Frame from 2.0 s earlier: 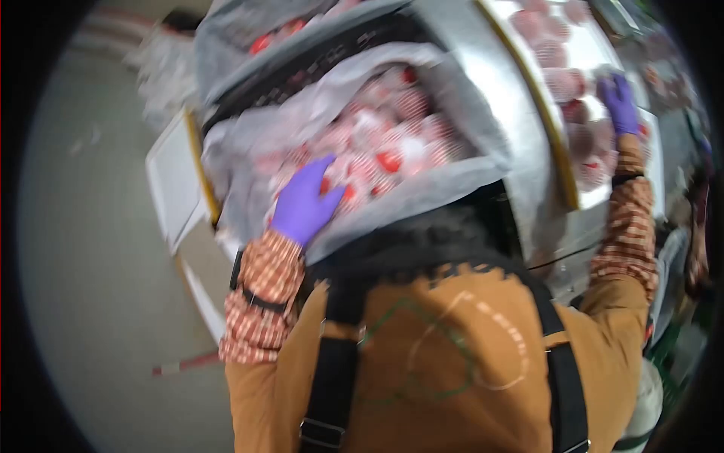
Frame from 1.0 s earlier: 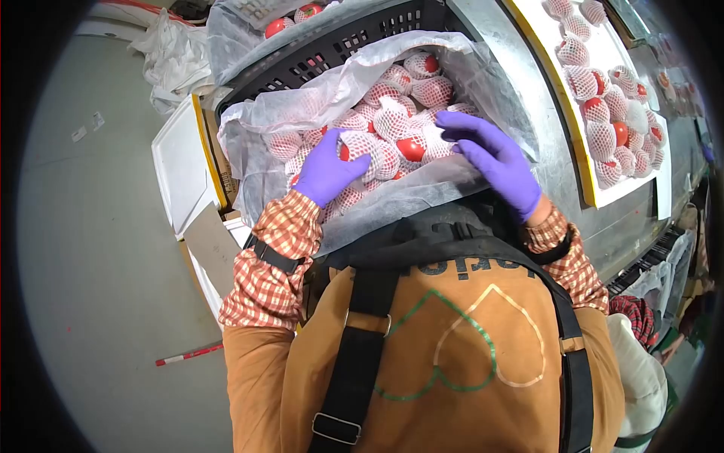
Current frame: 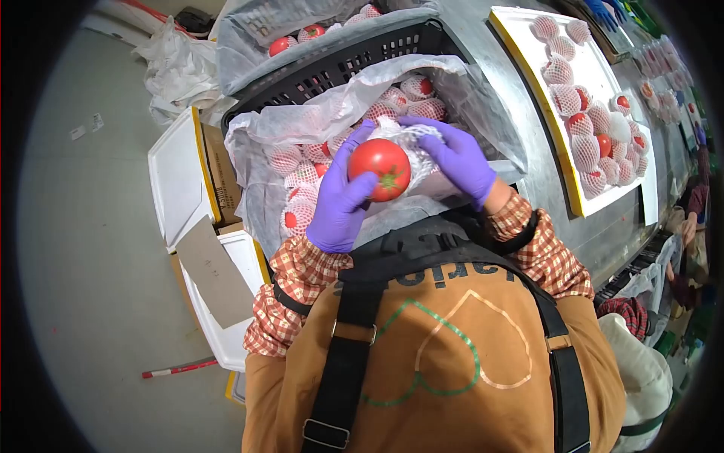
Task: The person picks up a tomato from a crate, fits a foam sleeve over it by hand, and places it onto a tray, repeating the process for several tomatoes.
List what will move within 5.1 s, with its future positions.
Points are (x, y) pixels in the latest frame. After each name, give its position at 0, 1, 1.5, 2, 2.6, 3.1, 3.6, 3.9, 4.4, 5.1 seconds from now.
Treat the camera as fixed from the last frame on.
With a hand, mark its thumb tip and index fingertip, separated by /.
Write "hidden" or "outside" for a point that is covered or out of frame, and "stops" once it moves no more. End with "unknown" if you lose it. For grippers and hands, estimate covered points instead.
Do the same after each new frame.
red tomato: (379, 170) (371, 159) (413, 171) (437, 161) (453, 148) (530, 66) hidden hidden hidden hidden
white foam net sleeve: (416, 149) (457, 119) (427, 138) (405, 167) (441, 127) (530, 66) hidden hidden hidden hidden
red tomato: hidden hidden hidden hidden hidden hidden (305, 208) (306, 206) (380, 150) (373, 162)
white foam net sleeve: hidden hidden hidden hidden hidden hidden (307, 208) (309, 205) (371, 156) (395, 135)
left hand: (376, 172)/(369, 131) (355, 162)/(373, 147) (379, 150)/(414, 179) (400, 167)/(417, 157) (414, 157)/(417, 113) (382, 194)/(380, 156) (315, 232)/(298, 199) (317, 226)/(300, 186) (397, 190)/(340, 118) (385, 177)/(349, 128)
right hand: (420, 139)/(408, 122) (479, 143)/(475, 116) (418, 200)/(418, 137) (476, 157)/(437, 137) (458, 169)/(457, 118) (544, 69)/(528, 57) (552, 64)/(537, 55) (521, 89)/(502, 77) (416, 129)/(371, 139) (416, 154)/(400, 121)

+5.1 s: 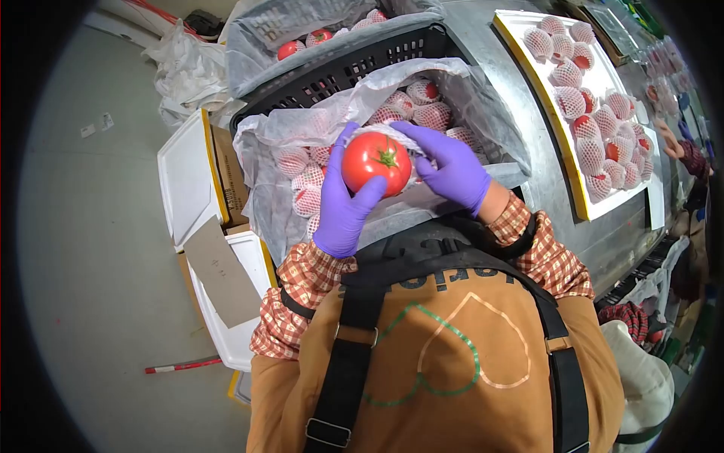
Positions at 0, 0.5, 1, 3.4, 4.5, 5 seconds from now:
red tomato: (376, 164) (369, 169) (396, 163) (614, 141) hidden hidden
white foam net sleeve: (398, 138) (435, 158) (450, 118) (614, 141) hidden hidden
red tomato: hidden hidden hidden hidden (361, 138) (405, 153)
white foam net sleeve: hidden hidden hidden hidden (361, 138) (400, 153)
left hand: (386, 178)/(353, 131) (310, 152)/(372, 143) (361, 147)/(389, 142) (364, 180)/(361, 156) (365, 156)/(354, 121) (406, 189)/(386, 121)
right hand: (418, 156)/(402, 125) (475, 152)/(444, 133) (462, 159)/(459, 116) (622, 163)/(619, 158) (460, 157)/(451, 140) (427, 141)/(402, 137)

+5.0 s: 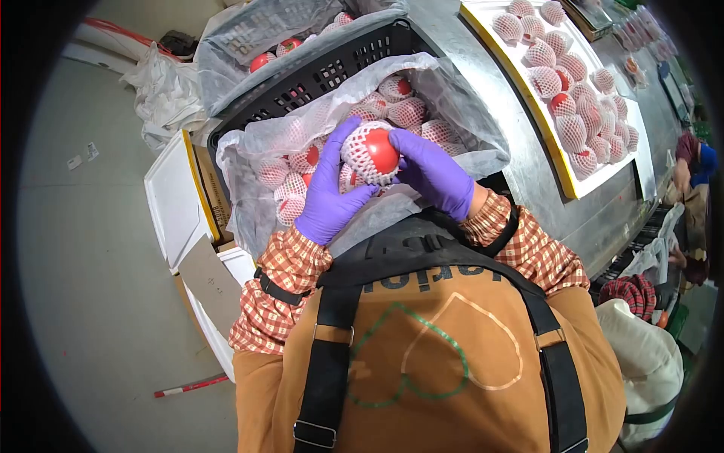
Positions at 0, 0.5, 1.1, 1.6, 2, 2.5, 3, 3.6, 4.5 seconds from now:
red tomato: (374, 152) (361, 168) (339, 166) (359, 186) (373, 174) (426, 176) (472, 164) (590, 84) hidden
white foam net sleeve: (369, 153) (355, 151) (401, 173) (419, 176) (449, 120) (446, 141) (472, 136) (591, 82) hidden
tomato in foam sleeve: hidden hidden hidden hidden hidden (536, 160) (536, 160) (536, 160) (588, 92)
left hand: (379, 188)/(352, 123) (382, 186)/(330, 131) (289, 160)/(363, 135) (322, 162)/(368, 143) (357, 173)/(374, 151) (394, 165)/(403, 155) (439, 155)/(428, 122) (428, 187)/(433, 152) (370, 193)/(357, 161)
right hand: (393, 138)/(371, 136) (382, 152)/(372, 135) (441, 176)/(409, 142) (451, 177)/(412, 149) (463, 136)/(452, 106) (435, 200)/(429, 138) (499, 173)/(472, 128) (584, 92)/(587, 85) (577, 95)/(590, 82)

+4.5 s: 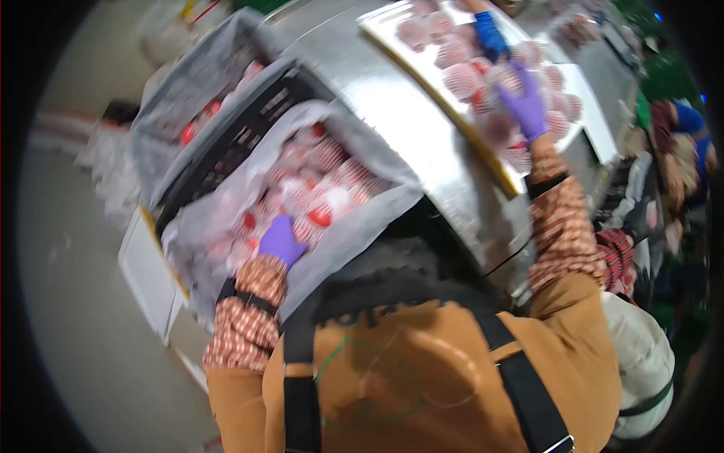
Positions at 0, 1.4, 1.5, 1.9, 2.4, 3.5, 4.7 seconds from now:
red tomato: (296, 230) (263, 228) (268, 234) (271, 249) (262, 246) (263, 251) (281, 253)
white foam net sleeve: (299, 230) (261, 226) (265, 232) (277, 256) (266, 225) (313, 252) (269, 224)
left hand: (306, 247)/(289, 218) (281, 255)/(243, 213) (279, 253)/(246, 216) (272, 272)/(265, 245) (284, 255)/(245, 221) (218, 248)/(267, 223) (251, 252)/(257, 220)
right hand: (495, 87)/(509, 67) (277, 224)/(272, 207) (278, 229)/(268, 208) (278, 224)/(265, 225) (276, 236)/(260, 210) (315, 209)/(285, 225) (285, 276)/(272, 219)

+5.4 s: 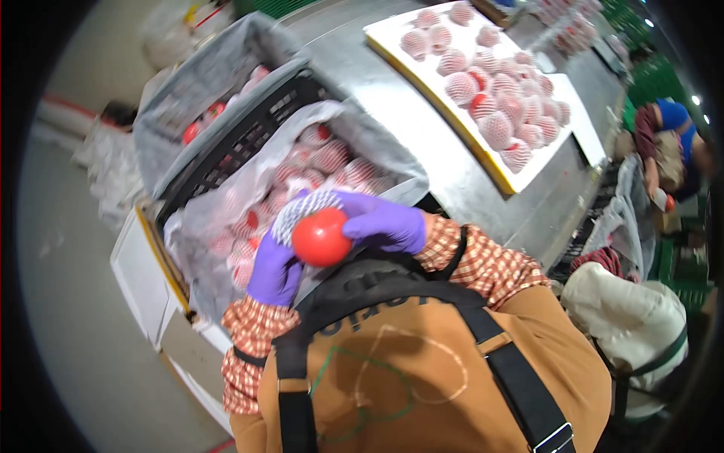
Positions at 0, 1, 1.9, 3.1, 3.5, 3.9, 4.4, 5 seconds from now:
red tomato: (321, 237) (503, 81) hidden hidden hidden hidden hidden hidden
white foam net sleeve: (302, 213) (503, 81) hidden hidden hidden hidden hidden hidden
tomato in foam sleeve: hidden hidden (303, 188) (308, 205) (312, 171) (180, 113) (193, 135) (193, 135)
red tomato: hidden (324, 210) (324, 210) (324, 210) (324, 210) (324, 210) (334, 211) (300, 205)
white foam net sleeve: hidden (333, 204) (333, 204) (333, 204) (333, 204) (333, 204) (343, 206) (298, 194)
left hand: (305, 244)/(301, 204) (287, 240)/(279, 222) (301, 206)/(276, 171) (308, 236)/(273, 192) (310, 204)/(278, 157) (245, 152)/(207, 133) (330, 229)/(322, 193) (318, 226)/(283, 189)
right hand: (343, 230)/(304, 208) (507, 94)/(504, 84) (337, 189)/(328, 162) (322, 211)/(306, 188) (342, 215)/(330, 180) (375, 188)/(360, 162) (367, 199)/(349, 184) (320, 210)/(316, 172)

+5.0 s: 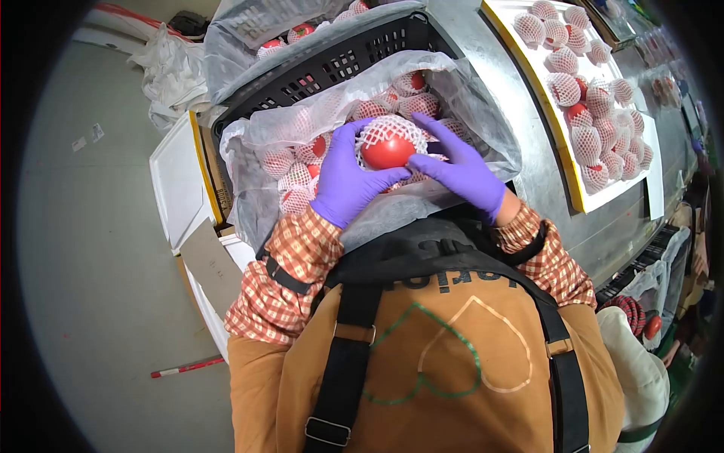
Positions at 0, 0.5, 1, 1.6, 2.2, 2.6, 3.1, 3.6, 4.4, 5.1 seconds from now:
red tomato: (390, 146) (357, 157) (339, 157) (353, 159) (411, 163) (435, 160) (446, 147) (524, 93) hidden hidden
white foam net sleeve: (391, 134) (358, 140) (416, 162) (441, 126) (404, 187) (412, 176) (419, 135) (526, 97) hidden hidden
left hand: (403, 174)/(374, 124) (371, 167)/(337, 120) (288, 139)/(355, 130) (360, 169)/(346, 126) (388, 158)/(349, 100) (406, 175)/(424, 149) (389, 137)/(374, 104) (488, 160)/(512, 130) (380, 127)/(373, 115) (410, 172)/(375, 115)
right hand: (414, 159)/(416, 118) (393, 148)/(376, 119) (466, 154)/(426, 138) (457, 143)/(438, 115) (433, 154)/(401, 150) (470, 141)/(418, 139) (474, 123)/(432, 121) (535, 92)/(519, 74) (544, 93)/(524, 79) (410, 141)/(397, 120)

